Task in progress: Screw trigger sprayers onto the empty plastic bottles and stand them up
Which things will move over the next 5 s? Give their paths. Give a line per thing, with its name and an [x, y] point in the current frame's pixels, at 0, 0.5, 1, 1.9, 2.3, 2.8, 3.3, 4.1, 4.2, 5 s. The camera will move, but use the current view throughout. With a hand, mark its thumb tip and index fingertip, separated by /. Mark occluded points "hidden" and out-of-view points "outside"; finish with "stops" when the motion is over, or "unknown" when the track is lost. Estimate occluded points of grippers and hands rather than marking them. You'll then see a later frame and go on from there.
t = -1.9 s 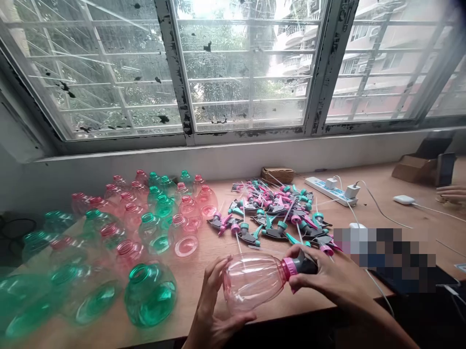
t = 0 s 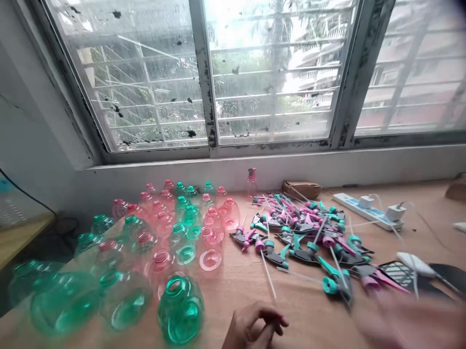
translucent green plastic bottle: [181, 308] [181, 308] [181, 308] [239, 308] [255, 286] [279, 295] [283, 311] [300, 304] [300, 304] [286, 298]
teal and grey trigger sprayer: [338, 285] [338, 285] [338, 285] [343, 298] [392, 339] [335, 312] [330, 312] [339, 313] [340, 314] [343, 311]
left hand: [280, 321]/[284, 323] [288, 326]/[290, 328] [224, 325]/[221, 316] [254, 323]/[228, 280] [269, 299]/[254, 267] [281, 322]/[273, 277] [298, 348]/[279, 274] [324, 312]/[299, 294] [318, 305]/[298, 295] [281, 291]/[265, 262]

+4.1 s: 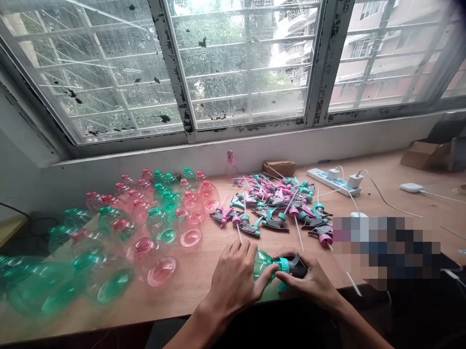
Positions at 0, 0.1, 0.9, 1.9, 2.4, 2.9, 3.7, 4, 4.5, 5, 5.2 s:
translucent green plastic bottle: [261, 265] [261, 265] [250, 262] [251, 254] [253, 249] [254, 249] [249, 257] [254, 251] [252, 256] stops
teal and grey trigger sprayer: [293, 268] [293, 268] [297, 265] [294, 262] [293, 260] [294, 259] [293, 264] [296, 260] stops
left hand: [276, 267]/[260, 257] [272, 263]/[259, 258] [241, 256]/[233, 236] [249, 273]/[224, 235] [244, 268]/[227, 235] [238, 265]/[231, 244] [242, 268]/[229, 240] [244, 270]/[232, 239] [246, 271]/[231, 237] [246, 273]/[231, 237] [248, 276]/[229, 237]
right hand: [277, 273]/[275, 264] [277, 273]/[275, 264] [280, 269]/[278, 257] [280, 264]/[280, 257] [280, 260]/[280, 255] [280, 260]/[279, 253] [277, 267]/[277, 254] [281, 260]/[280, 254] [281, 261]/[281, 255] [281, 260]/[281, 252] [282, 259]/[281, 251]

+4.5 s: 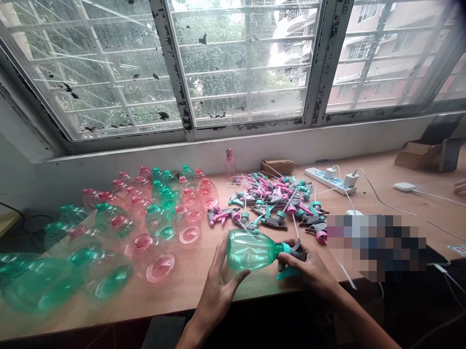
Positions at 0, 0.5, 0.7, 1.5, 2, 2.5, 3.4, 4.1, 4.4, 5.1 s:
left hand: [245, 265]/[230, 233] [245, 268]/[230, 232] [247, 270]/[229, 232] [249, 268]/[230, 230] [250, 271]/[228, 232] [249, 271]/[229, 231] [249, 274]/[228, 232] [249, 271]/[225, 230] [251, 278]/[225, 232] [248, 272]/[227, 232]

